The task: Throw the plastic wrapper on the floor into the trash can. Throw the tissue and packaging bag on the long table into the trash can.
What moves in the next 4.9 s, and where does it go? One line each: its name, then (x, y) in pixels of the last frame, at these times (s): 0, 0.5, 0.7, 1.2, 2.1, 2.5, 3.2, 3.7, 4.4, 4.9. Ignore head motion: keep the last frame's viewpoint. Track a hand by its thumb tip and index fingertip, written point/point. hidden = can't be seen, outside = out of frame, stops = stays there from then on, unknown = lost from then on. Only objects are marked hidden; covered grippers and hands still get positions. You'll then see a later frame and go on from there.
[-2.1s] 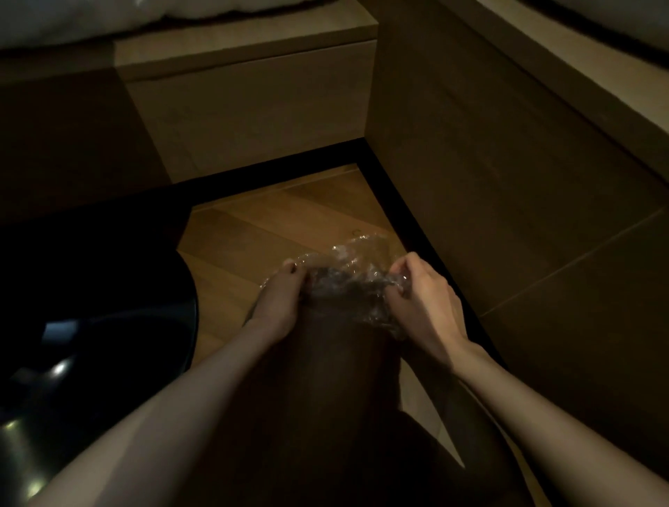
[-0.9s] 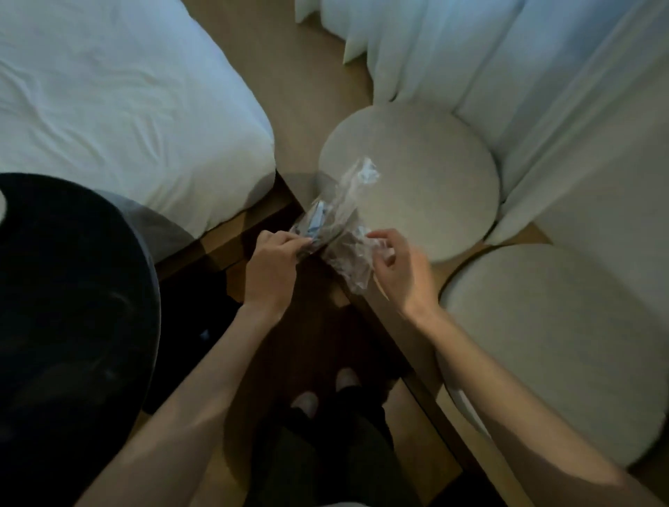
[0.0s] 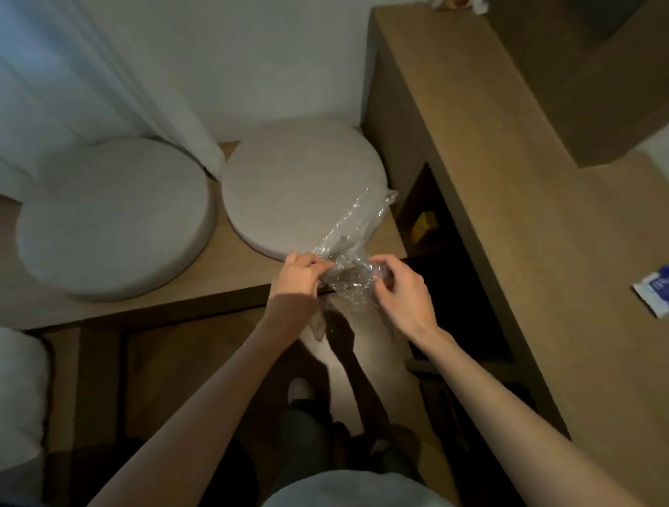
clear plastic wrapper: (352, 251) (452, 376) (455, 413) (447, 471) (501, 415) (487, 393) (493, 396) (506, 437) stops
left hand: (320, 278)/(332, 255) (397, 379)/(416, 359) (387, 410)/(410, 390) (398, 453)/(419, 440) (465, 407)/(477, 401) (466, 407)/(465, 401) (449, 405)/(459, 390) (439, 434)/(447, 412) outside outside
right hand: (374, 278)/(369, 258) (453, 392)/(445, 372) (457, 425)/(451, 404) (467, 480)/(464, 458) (512, 425)/(517, 422) (494, 410)/(499, 399) (476, 409)/(473, 406) (459, 444)/(454, 433) outside outside

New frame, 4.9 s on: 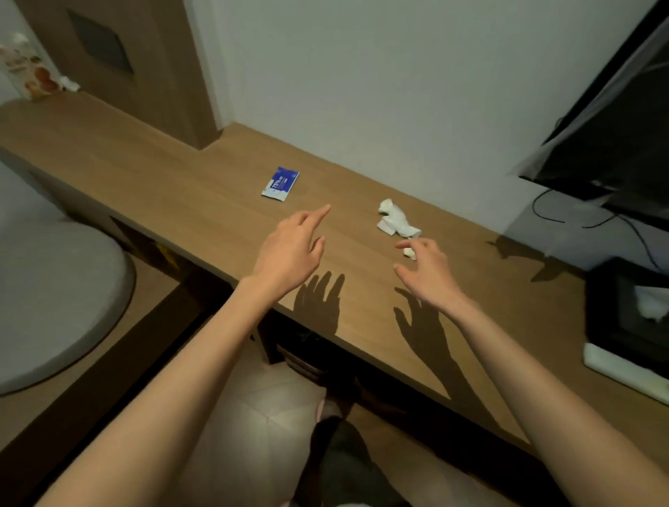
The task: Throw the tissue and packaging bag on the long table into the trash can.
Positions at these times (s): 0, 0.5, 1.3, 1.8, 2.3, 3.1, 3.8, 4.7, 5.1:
dark blue wipe packet: (280, 184) (280, 184) (280, 184) (284, 181) (285, 207) (209, 385) (274, 387) (309, 359) (309, 359)
larger crumpled white tissue: (399, 227) (398, 225) (378, 229) (346, 205) (334, 207) (256, 361) (300, 383) (314, 355) (311, 376)
left hand: (324, 233)/(327, 197) (361, 222)/(367, 198) (306, 199)/(307, 176) (287, 189)/(280, 168) (280, 208)/(277, 213) (213, 388)/(210, 389) (269, 391)/(271, 392) (299, 356)/(287, 343) (302, 364)/(290, 347)
right hand: (394, 264)/(394, 245) (402, 250)/(406, 236) (380, 234)/(386, 226) (346, 207)/(358, 205) (334, 216)/(341, 211) (260, 363)/(258, 346) (304, 378)/(307, 366) (317, 332)/(320, 319) (310, 342)/(310, 320)

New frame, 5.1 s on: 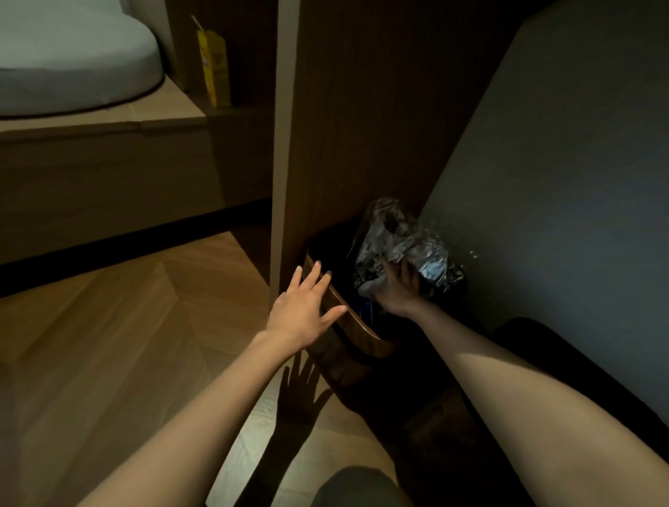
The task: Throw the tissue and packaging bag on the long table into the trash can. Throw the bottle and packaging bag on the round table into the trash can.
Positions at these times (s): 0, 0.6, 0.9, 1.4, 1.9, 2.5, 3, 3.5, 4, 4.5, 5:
left hand: (344, 305)/(330, 266) (334, 296)/(331, 261) (323, 273)/(317, 243) (64, 103)/(56, 77) unknown
right hand: (366, 290)/(381, 255) (377, 269)/(374, 253) (357, 266)/(351, 252) (179, 108)/(179, 97) unknown

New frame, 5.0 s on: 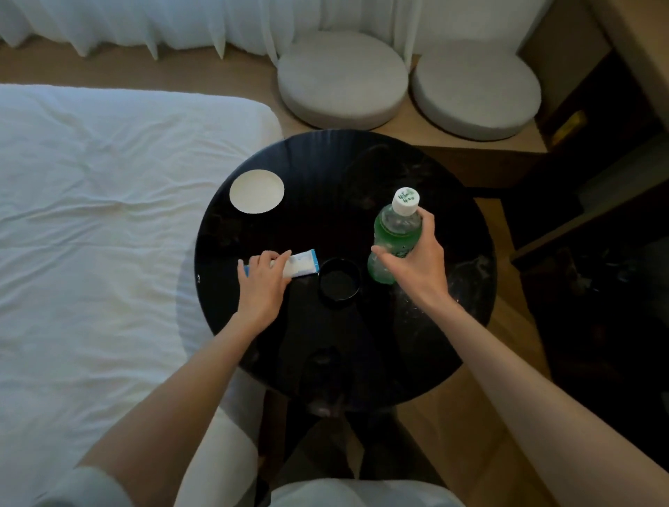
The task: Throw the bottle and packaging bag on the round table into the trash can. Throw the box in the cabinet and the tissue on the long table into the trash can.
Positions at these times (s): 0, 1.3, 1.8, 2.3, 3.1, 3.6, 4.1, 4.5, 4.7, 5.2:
green plastic bottle: (395, 237) outside outside (665, 305) (648, 329) (621, 327) hidden hidden hidden hidden
white and light blue sachet: (286, 266) outside (664, 292) (626, 271) hidden hidden hidden hidden hidden hidden
left hand: (287, 276)/(284, 249) outside outside/(658, 281) (629, 272)/(619, 267) (604, 300)/(606, 291) (599, 297)/(597, 293) (604, 271)/(611, 262) (617, 216)/(618, 205) (647, 166)/(645, 152) outside
right hand: (373, 248)/(404, 209) outside outside (654, 309)/outside (629, 326)/(659, 331) (632, 319)/(646, 318) (619, 286)/(620, 279) (643, 232)/(640, 222) outside outside

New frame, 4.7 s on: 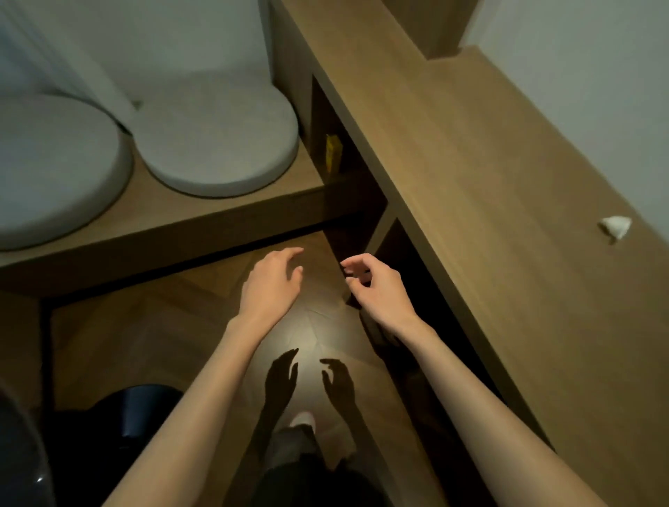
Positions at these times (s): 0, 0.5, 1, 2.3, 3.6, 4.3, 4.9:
small white tissue wad: (617, 226) (617, 226) (617, 226) (617, 226) (617, 226) (621, 227) (624, 248)
yellow drink carton: (332, 154) (332, 154) (332, 154) (314, 153) (623, 265) outside outside
left hand: (301, 264)/(301, 241) (266, 141)/(267, 114) (252, 93)/(251, 73) (269, 135)/(270, 131) (554, 186)/(574, 168) (618, 247)/(639, 217) (631, 252)/(651, 241)
right hand: (347, 276)/(340, 261) (310, 161)/(309, 141) (293, 124)/(302, 112) (306, 138)/(317, 132) (653, 228)/outside outside outside

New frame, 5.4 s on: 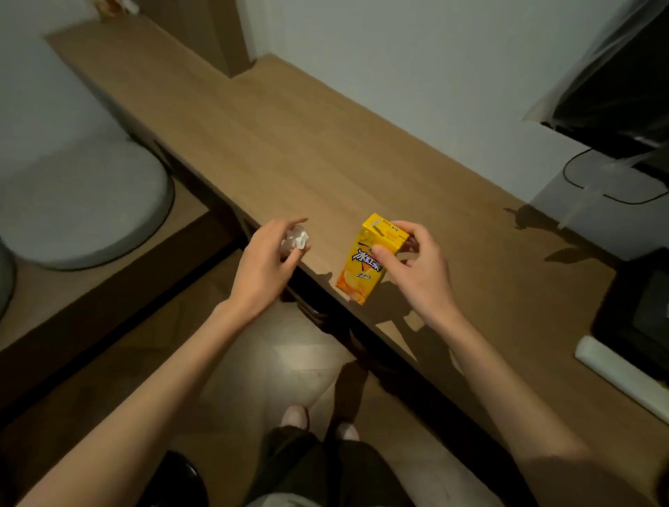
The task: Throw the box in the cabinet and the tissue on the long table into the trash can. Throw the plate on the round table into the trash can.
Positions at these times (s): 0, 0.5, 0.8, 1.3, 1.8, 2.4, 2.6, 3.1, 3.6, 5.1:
small white tissue wad: (296, 240) (212, 320) (248, 329) (310, 308) hidden hidden hidden hidden hidden hidden
yellow drink carton: (370, 258) (281, 338) (302, 352) (344, 331) (380, 331) hidden hidden hidden hidden hidden
left hand: (309, 245)/(307, 217) (231, 318)/(230, 294) (260, 327)/(259, 306) (314, 306)/(314, 294) (324, 320)/(325, 310) (309, 325)/(309, 309) (278, 332)/(276, 318) (157, 373)/(152, 343) outside outside
right hand: (375, 245)/(388, 226) (278, 332)/(291, 310) (298, 350)/(307, 329) (341, 329)/(349, 315) (375, 329)/(385, 318) (325, 332)/(325, 319) (295, 335)/(294, 323) (225, 354)/(219, 334) outside outside

